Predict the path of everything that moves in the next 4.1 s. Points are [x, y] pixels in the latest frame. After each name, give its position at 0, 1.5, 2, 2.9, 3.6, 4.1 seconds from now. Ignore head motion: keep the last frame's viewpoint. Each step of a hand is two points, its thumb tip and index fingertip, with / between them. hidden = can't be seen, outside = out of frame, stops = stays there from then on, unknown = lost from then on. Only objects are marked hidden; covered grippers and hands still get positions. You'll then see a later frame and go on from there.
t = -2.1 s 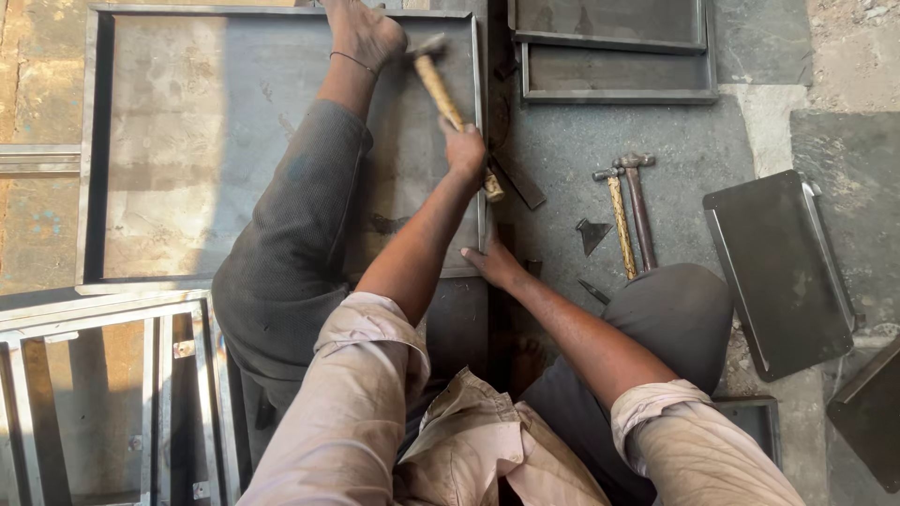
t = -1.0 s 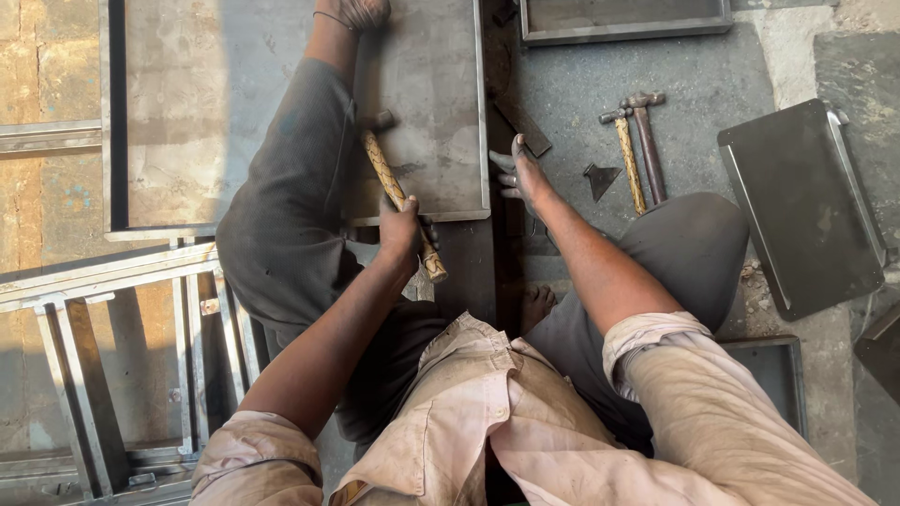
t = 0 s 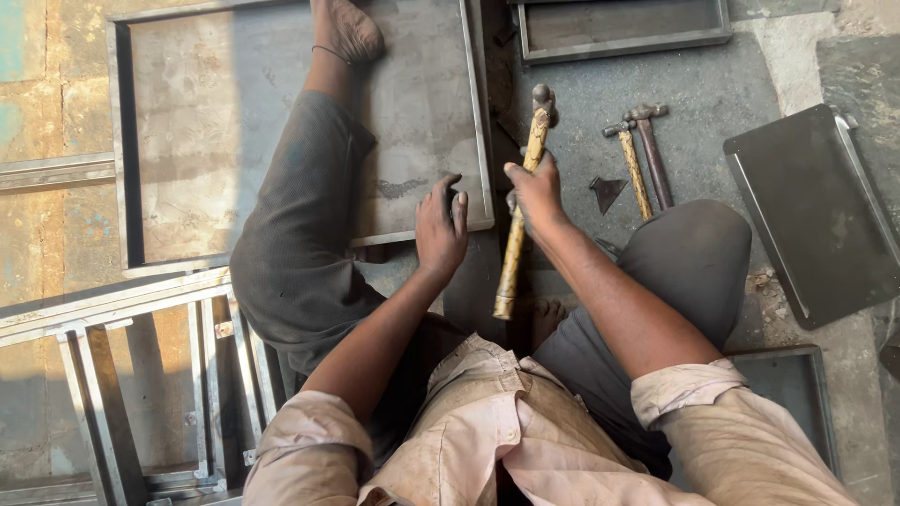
hammer with worn yellow handle and dark head: [523, 200] [552, 224] [554, 214] outside [528, 53] [525, 67]
left hand: [461, 199]/[450, 181] [430, 190]/[420, 194] [429, 205]/[433, 175] [447, 195]/[440, 157] stops
right hand: [507, 162]/[517, 153] [534, 240]/[541, 220] [530, 218]/[542, 195] outside [501, 67]/[523, 63] [493, 73]/[515, 70]

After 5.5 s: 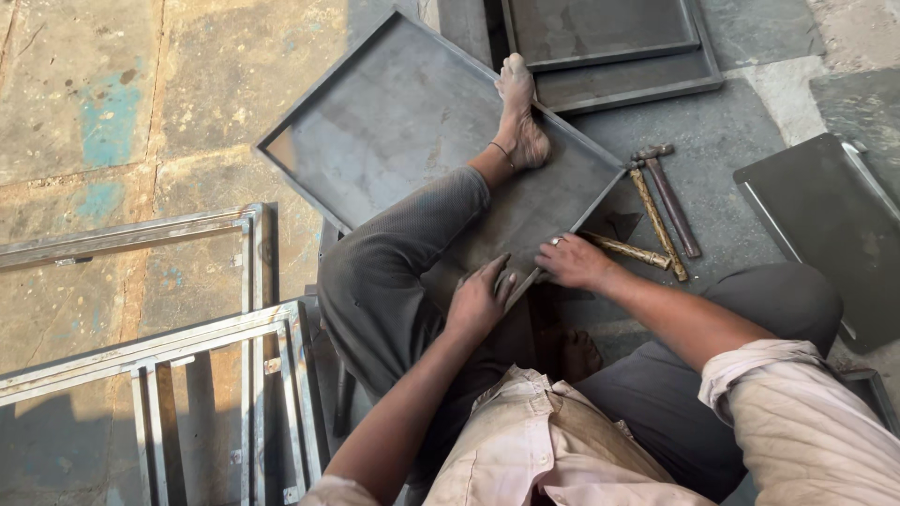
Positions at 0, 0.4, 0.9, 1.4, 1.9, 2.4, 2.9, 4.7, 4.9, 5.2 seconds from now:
large stained metal tray: [439, 166] [502, 94] [679, 23] stops
large smooth gray metal tray: hidden hidden hidden outside outside outside outside outside outside [645, 84]
left hand: [512, 277]/[504, 256] [458, 381]/[459, 358] [431, 389]/[420, 362] [516, 95]/[484, 51] [589, 288]/[604, 233] [591, 262]/[608, 220] [604, 260]/[619, 229] [791, 257]/[818, 199] [761, 252]/[766, 212] [572, 182]/[566, 163]
right hand: [548, 271]/[538, 258] [539, 227]/[536, 219] [502, 225]/[511, 207] [586, 197]/[593, 161] [823, 286]/[795, 286] outside outside outside outside [685, 197]/[685, 157]

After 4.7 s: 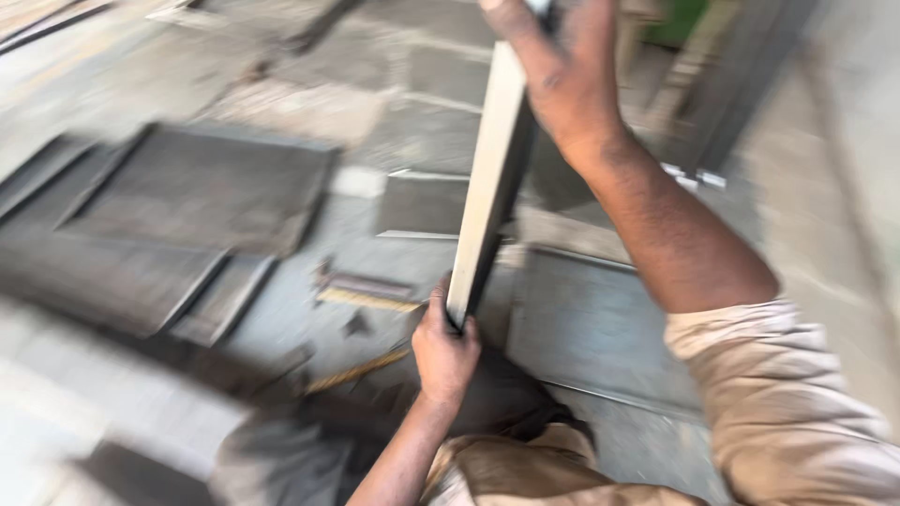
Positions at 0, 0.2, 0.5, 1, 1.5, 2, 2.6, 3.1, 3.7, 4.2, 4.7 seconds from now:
large smooth gray metal tray: [513, 162] [466, 192] [278, 284] [183, 351] [95, 405] [118, 395] [98, 391] [86, 410] stops
flat rectangular steel block: hidden hidden hidden hidden hidden hidden hidden hidden [246, 375] [232, 392] [241, 382]
hammer with yellow handle and shiny head: [368, 299] [368, 299] [368, 299] [368, 299] [368, 299] [368, 299] [368, 299] [368, 299] [368, 299] [364, 257] [339, 301]
left hand: [484, 314]/[455, 270] [464, 331]/[438, 304] [293, 410]/[275, 396] [149, 494]/[154, 486] [152, 456]/[139, 447] [260, 414]/[247, 421] outside/[90, 502] [192, 410]/[172, 404] [215, 408]/[169, 409] [223, 400]/[206, 404] [242, 396]/[231, 404]
right hand: [517, 20]/outside [379, 105]/[377, 84] [399, 309]/[372, 279] [319, 372]/[299, 349] [212, 464]/[203, 444] [351, 277]/[350, 256] [365, 314]/[365, 297] [352, 379]/[352, 370] [275, 347]/[278, 333] [374, 279]/[389, 262] [368, 327]/[377, 324]

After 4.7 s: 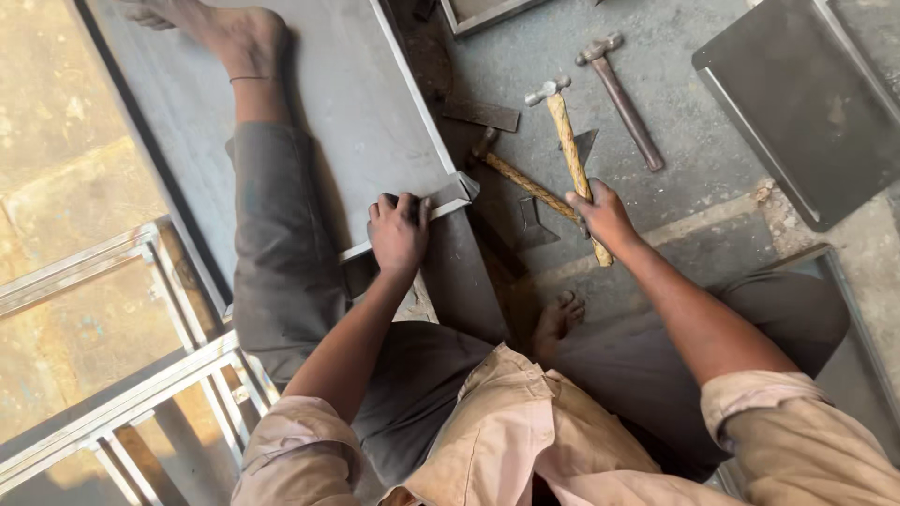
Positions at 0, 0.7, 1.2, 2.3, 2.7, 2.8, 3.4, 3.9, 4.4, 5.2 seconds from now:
flat rectangular steel block: [433, 198] [434, 207] [438, 218] [436, 213] [434, 218] [431, 218] [434, 214] [436, 220] [432, 209] [420, 201]
hammer with yellow handle and shiny head: [575, 169] [570, 223] [621, 209] [544, 269] [560, 264] [548, 270] [623, 231] [548, 275] [558, 260] [547, 257]
left hand: [429, 215]/[415, 215] [448, 218]/[414, 219] [449, 219]/[414, 217] [448, 218]/[412, 219] [445, 225]/[410, 227] [444, 225]/[408, 227] [448, 227]/[410, 229] [449, 224]/[412, 226] [449, 222]/[412, 225] [433, 211]/[399, 193]
right hand: [572, 206]/[580, 206] [575, 249]/[565, 230] [611, 234]/[603, 221] [558, 282]/[561, 263] [548, 293]/[559, 259] [536, 299]/[544, 265] [564, 278]/[583, 246] [537, 299]/[547, 263] [528, 302]/[535, 270] [536, 280]/[544, 244]

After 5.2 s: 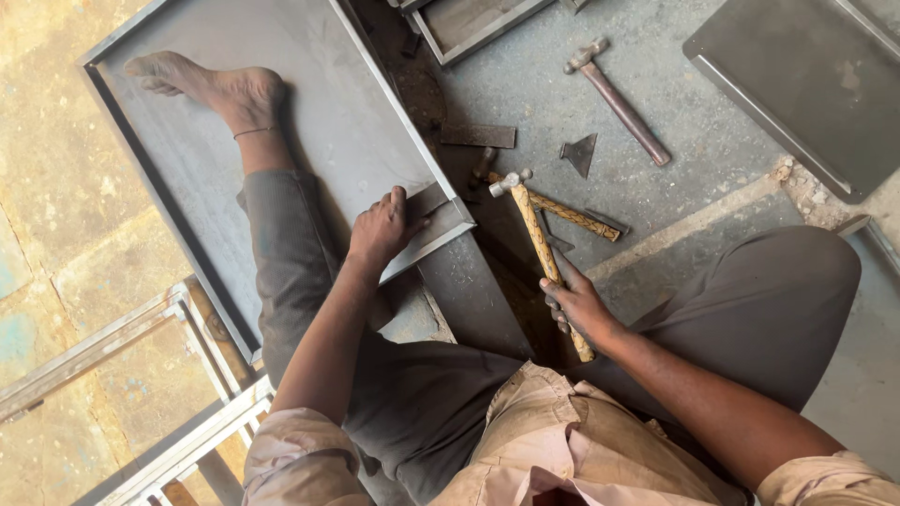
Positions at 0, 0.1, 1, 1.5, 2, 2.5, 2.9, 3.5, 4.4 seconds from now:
flat rectangular steel block: [419, 204] [425, 193] [427, 210] [426, 206] [434, 209] [432, 196] [427, 196] [427, 192] [428, 183]
hammer with yellow handle and shiny head: [550, 264] [550, 250] [528, 274] [529, 247] [534, 244] [523, 219] [526, 228] [534, 223] [513, 183]
left hand: [432, 214]/[397, 197] [430, 201]/[401, 201] [415, 187]/[406, 200] [416, 184]/[407, 199] [420, 184]/[410, 198] [418, 183]/[412, 193] [420, 178]/[413, 190] [422, 178]/[412, 190] [411, 163]/[403, 179]
right hand: [540, 281]/[547, 243] [542, 277]/[548, 241] [534, 278]/[542, 242] [535, 272]/[543, 229] [540, 275]/[543, 231] [545, 251]/[535, 209] [560, 253]/[547, 212] [562, 251]/[551, 212] [519, 219]/[517, 177]

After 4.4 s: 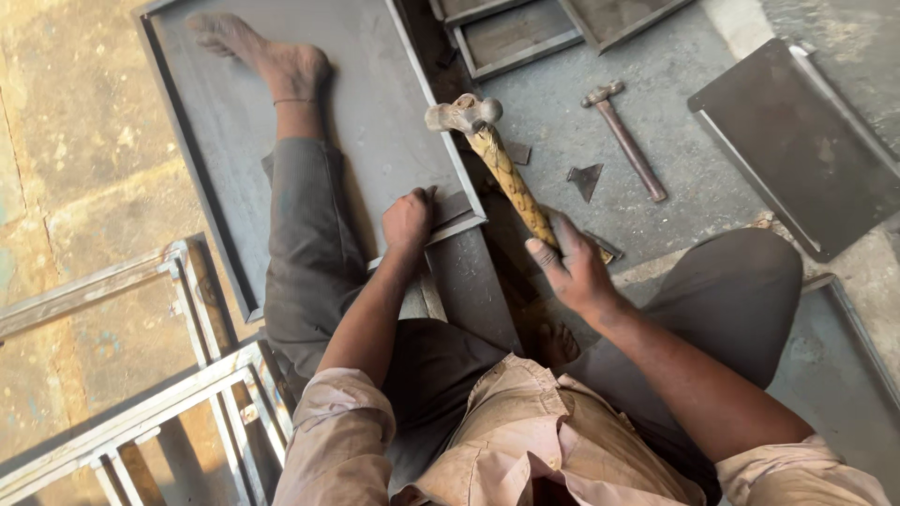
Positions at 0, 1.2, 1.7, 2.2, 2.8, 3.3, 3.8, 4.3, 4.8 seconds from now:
large smooth gray metal tray: [309, 126] [372, 216] [329, 191] stops
flat rectangular steel block: [444, 209] [479, 302] [394, 95] [375, 44] [390, 27] [388, 30] [388, 22] [386, 37] [382, 29]
hammer with yellow handle and shiny head: [532, 214] [602, 145] [528, 123] [509, 144] [591, 113] [555, 83] [561, 78] [535, 71] [486, 61]
left hand: [432, 188]/[421, 203] [464, 326]/[454, 283] [396, 125]/[365, 96] [387, 56]/[326, 60] [392, 32]/[347, 43] [387, 29]/[345, 39] stops
right hand: [533, 246]/[536, 210] [588, 217]/[591, 232] [523, 197]/[524, 210] [506, 202]/[509, 217] [569, 133]/[551, 140] [529, 101]/[518, 112] [516, 95]/[506, 109] [499, 97]/[494, 110] [480, 90]/[477, 108]

